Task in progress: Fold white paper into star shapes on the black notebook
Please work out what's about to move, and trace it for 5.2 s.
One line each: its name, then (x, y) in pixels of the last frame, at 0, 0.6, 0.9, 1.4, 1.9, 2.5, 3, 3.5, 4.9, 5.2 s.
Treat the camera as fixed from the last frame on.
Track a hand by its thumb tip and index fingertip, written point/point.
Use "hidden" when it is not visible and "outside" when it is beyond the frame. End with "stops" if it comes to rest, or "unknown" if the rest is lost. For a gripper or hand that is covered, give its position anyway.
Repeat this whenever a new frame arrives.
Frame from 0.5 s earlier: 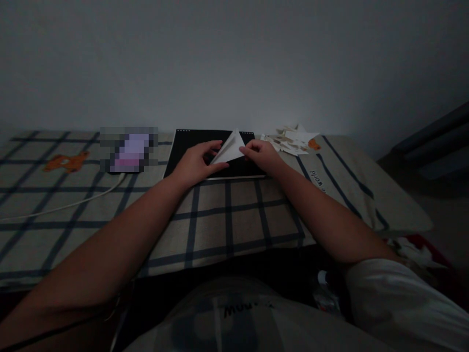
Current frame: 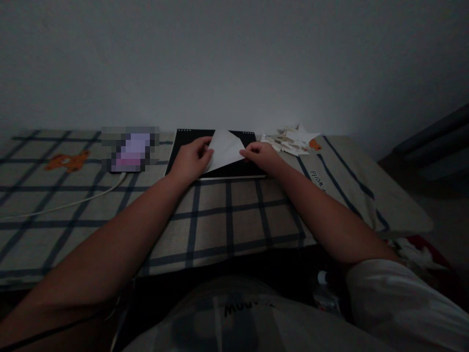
left hand: (211, 151)/(214, 140) (212, 160)/(219, 148) (224, 168)/(228, 161) (225, 178)/(228, 163) (223, 172)/(227, 165) (221, 170)/(226, 169) (220, 160)/(219, 162) (220, 159)/(217, 164) (215, 156)/(213, 140) (215, 156)/(210, 136)
right hand: (237, 152)/(246, 159) (243, 162)/(244, 158) (239, 166)/(230, 149) (234, 174)/(227, 161) (237, 170)/(228, 166) (237, 167)/(231, 171) (235, 166)/(238, 174) (235, 166)/(238, 173) (235, 163)/(245, 171) (233, 163)/(232, 164)

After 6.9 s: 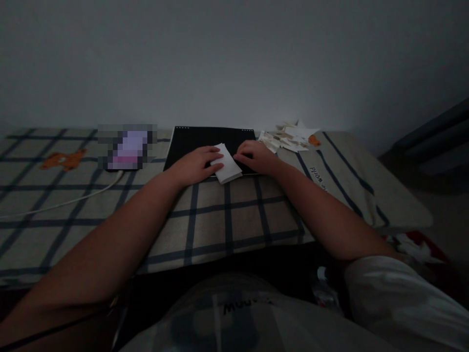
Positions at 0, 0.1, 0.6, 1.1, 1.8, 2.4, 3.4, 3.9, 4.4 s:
left hand: (223, 166)/(225, 159) (223, 166)/(225, 159) (223, 166)/(225, 160) (224, 166)/(226, 160) (223, 166)/(226, 159) (223, 166)/(226, 159) (223, 166)/(227, 158) (221, 166)/(222, 157) (212, 154)/(215, 153)
right hand: (232, 157)/(234, 163) (235, 159)/(232, 160) (235, 165)/(228, 162) (235, 165)/(228, 162) (235, 163)/(229, 162) (234, 162)/(231, 165) (233, 163)/(224, 159) (232, 163)/(223, 162) unknown

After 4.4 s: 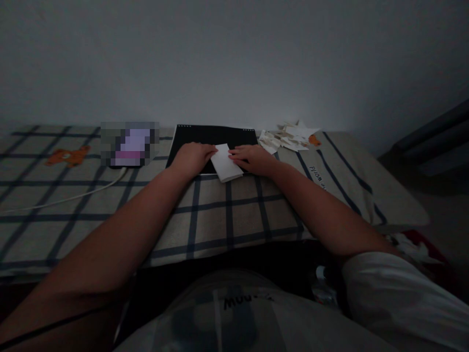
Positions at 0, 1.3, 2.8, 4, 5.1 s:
left hand: (214, 152)/(216, 152) (215, 160)/(219, 155) (223, 163)/(227, 156) (218, 161)/(224, 154) (221, 166)/(223, 156)

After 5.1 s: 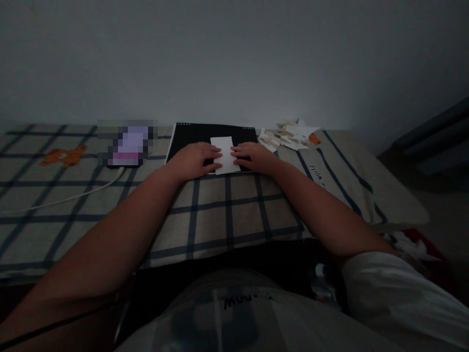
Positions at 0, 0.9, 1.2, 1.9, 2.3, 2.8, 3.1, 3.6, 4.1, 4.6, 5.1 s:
left hand: (220, 165)/(223, 155) (217, 161)/(225, 155) (220, 164)/(222, 148) (222, 159)/(222, 142) (219, 156)/(218, 142) (218, 158)/(225, 150) (217, 157)/(217, 142) (212, 148)/(215, 147) (217, 160)/(215, 145) (220, 175)/(215, 142) (219, 162)/(215, 145)

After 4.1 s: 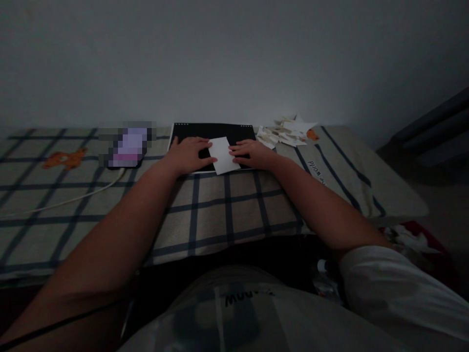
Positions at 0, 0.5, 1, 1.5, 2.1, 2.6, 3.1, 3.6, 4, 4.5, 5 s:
white paper sheet: (223, 155) (223, 156) (224, 156) (224, 157) (225, 157) (226, 157) (220, 161) (220, 149) (226, 142) (228, 147) (225, 147)
left hand: (216, 159)/(213, 145) (220, 174)/(213, 141) (218, 161)/(214, 144) (218, 156)/(219, 154) (224, 177)/(226, 158) (221, 161)/(224, 162) (213, 148)/(218, 151) (210, 140)/(211, 131) (225, 166)/(230, 156) (209, 155)/(218, 155) (210, 154)/(214, 154)
right hand: (233, 161)/(225, 157) (234, 162)/(226, 157) (234, 162)/(226, 156) (234, 160)/(230, 160) (233, 165)/(227, 157) (234, 163)/(229, 158) (232, 161)/(231, 159) (235, 152)/(234, 156) (238, 142)/(234, 146) (246, 146)/(246, 150) (242, 153)/(239, 135)

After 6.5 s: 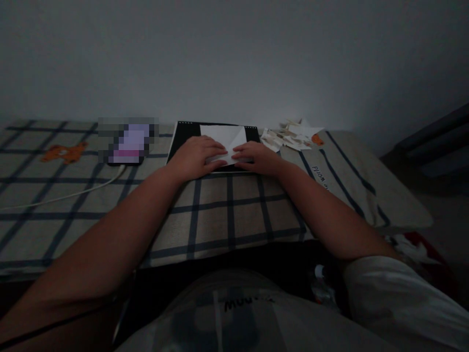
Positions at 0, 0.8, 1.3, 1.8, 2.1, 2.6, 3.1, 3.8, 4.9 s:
white paper sheet: (226, 143) (227, 145) (227, 142) (228, 143) (227, 144) (226, 143) (235, 139) (228, 141) (229, 155)
left hand: (224, 162)/(227, 154) (222, 169)/(223, 158) (221, 166)/(223, 158) (219, 152)/(221, 149) (220, 165)/(216, 168) (212, 151)/(213, 152) (231, 162)/(230, 151) (223, 154)/(223, 151) (220, 157)/(223, 153)
right hand: (236, 166)/(230, 162) (236, 168)/(231, 160) (237, 159)/(238, 165) (235, 157)/(237, 164) (236, 163)/(237, 166) (238, 158)/(236, 162) (238, 151)/(238, 157) (238, 155)/(232, 153) (236, 160)/(230, 159)

